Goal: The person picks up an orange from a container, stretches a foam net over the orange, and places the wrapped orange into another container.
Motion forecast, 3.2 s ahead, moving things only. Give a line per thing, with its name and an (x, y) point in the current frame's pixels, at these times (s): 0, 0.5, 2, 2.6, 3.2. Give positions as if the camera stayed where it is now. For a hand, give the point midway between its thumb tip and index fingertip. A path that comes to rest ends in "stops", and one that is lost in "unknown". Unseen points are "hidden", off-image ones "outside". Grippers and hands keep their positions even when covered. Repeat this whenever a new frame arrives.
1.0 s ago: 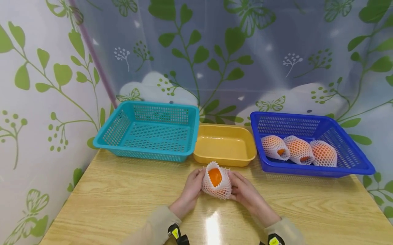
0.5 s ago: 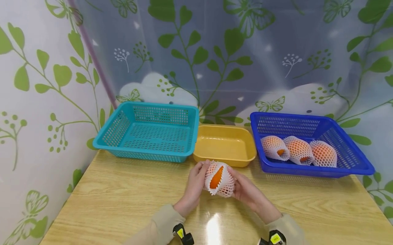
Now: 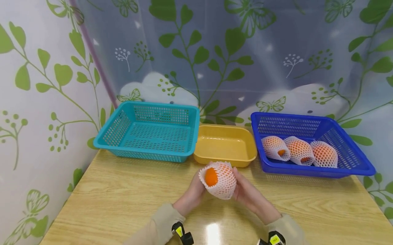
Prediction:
orange in white foam net: (219, 180) (220, 177) (228, 167) (243, 149) (296, 142)
right hand: (225, 165) (230, 164) (229, 161) (243, 146) (292, 138)

